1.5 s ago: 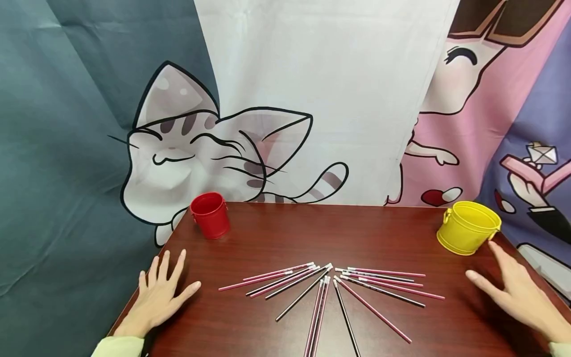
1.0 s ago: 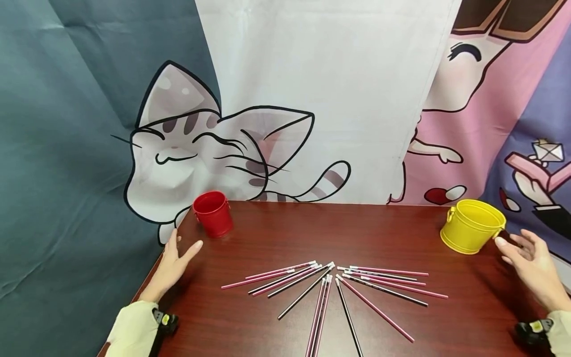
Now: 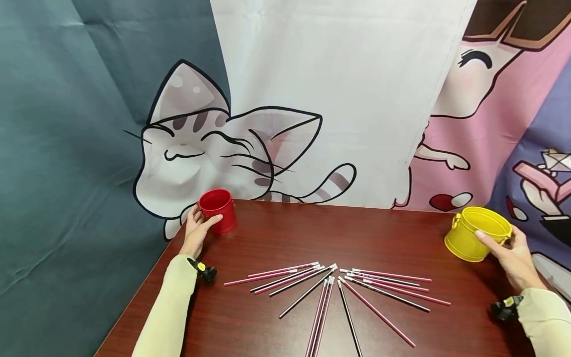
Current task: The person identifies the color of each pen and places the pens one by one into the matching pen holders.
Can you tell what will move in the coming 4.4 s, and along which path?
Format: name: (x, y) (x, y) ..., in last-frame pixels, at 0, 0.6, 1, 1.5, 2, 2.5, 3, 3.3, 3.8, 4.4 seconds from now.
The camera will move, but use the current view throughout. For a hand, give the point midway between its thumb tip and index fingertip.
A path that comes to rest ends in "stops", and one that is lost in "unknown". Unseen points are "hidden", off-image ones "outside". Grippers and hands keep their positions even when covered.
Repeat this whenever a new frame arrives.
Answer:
small red bucket: (218, 211) (219, 211) (224, 212) (242, 218) (266, 222) (286, 228) (296, 230) (301, 228) (305, 227) (306, 227)
small yellow bucket: (476, 234) (474, 234) (464, 234) (438, 233) (412, 234) (392, 236) (380, 236) (374, 235) (365, 232) (362, 231)
left hand: (206, 210) (213, 208) (220, 211) (237, 215) (262, 219) (282, 225) (293, 226) (298, 224) stops

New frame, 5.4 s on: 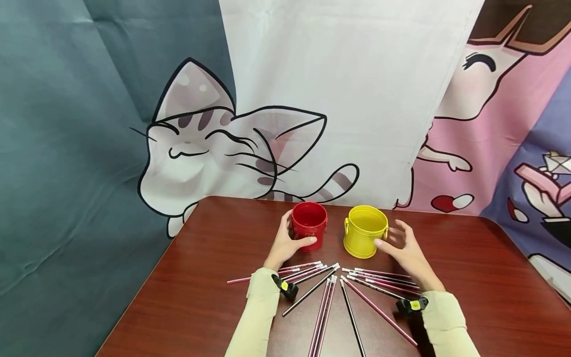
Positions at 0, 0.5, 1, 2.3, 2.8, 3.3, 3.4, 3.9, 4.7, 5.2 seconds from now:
pink striped pencil: (390, 274) (390, 274) (390, 274) (376, 273) (376, 274) (379, 269) (379, 267) (376, 258) (382, 243) (375, 249)
right hand: (389, 232) (398, 254) (384, 268) (381, 280) (381, 279) (379, 274) (378, 273) (377, 265) (382, 250) (379, 246)

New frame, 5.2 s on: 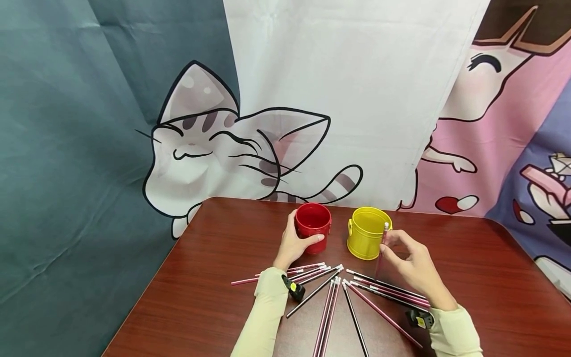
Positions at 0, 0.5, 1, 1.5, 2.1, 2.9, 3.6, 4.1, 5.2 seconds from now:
pink striped pencil: (381, 252) (377, 249) (360, 233) (340, 207) (325, 191) (314, 209) (309, 216) (308, 217) (307, 208)
right hand: (383, 247) (379, 245) (362, 228) (341, 203) (325, 184) (313, 207) (308, 219) (307, 222) (327, 240)

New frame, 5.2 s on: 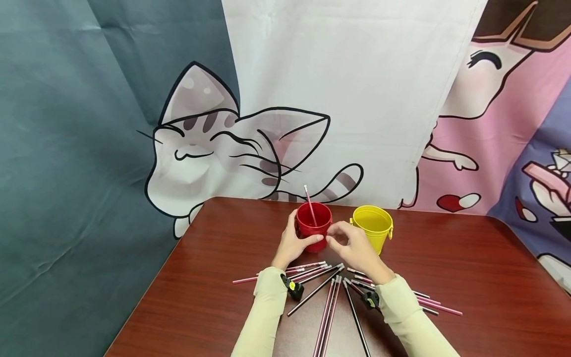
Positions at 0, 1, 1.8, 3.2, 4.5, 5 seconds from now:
pink striped pencil: (426, 299) (426, 299) (370, 280) (377, 270) (380, 253) (380, 252)
right hand: (327, 239) (368, 281) (375, 285) (373, 272) (383, 242) (383, 240)

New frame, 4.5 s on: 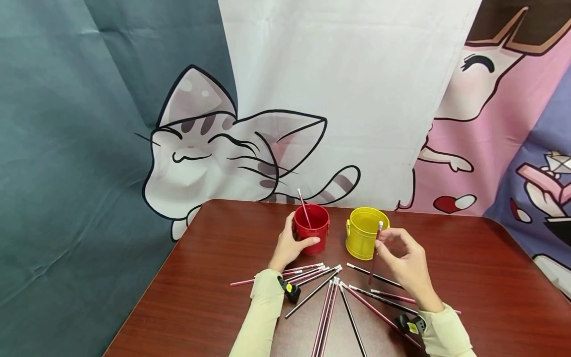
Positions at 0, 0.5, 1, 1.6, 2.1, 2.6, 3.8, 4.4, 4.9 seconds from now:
pink striped pencil: (376, 253) (375, 251) (373, 248) (346, 224) (334, 201) (323, 193) (312, 211) (311, 216) (310, 216)
right hand: (379, 243) (379, 241) (377, 238) (348, 215) (336, 191) (325, 180) (314, 209) (312, 219) (311, 220)

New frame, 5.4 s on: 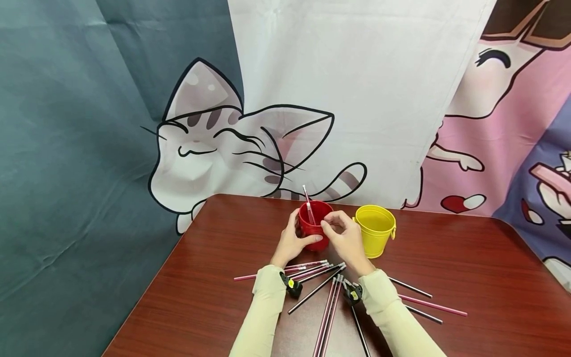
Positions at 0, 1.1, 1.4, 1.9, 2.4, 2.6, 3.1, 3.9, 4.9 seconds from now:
pink striped pencil: (420, 301) (420, 301) (420, 301) (420, 301) (420, 301) (385, 291) (384, 291) (381, 286) (386, 274)
right hand: (323, 222) (359, 259) (367, 275) (386, 291) (392, 295) (391, 296) (392, 299) (384, 289) (383, 262)

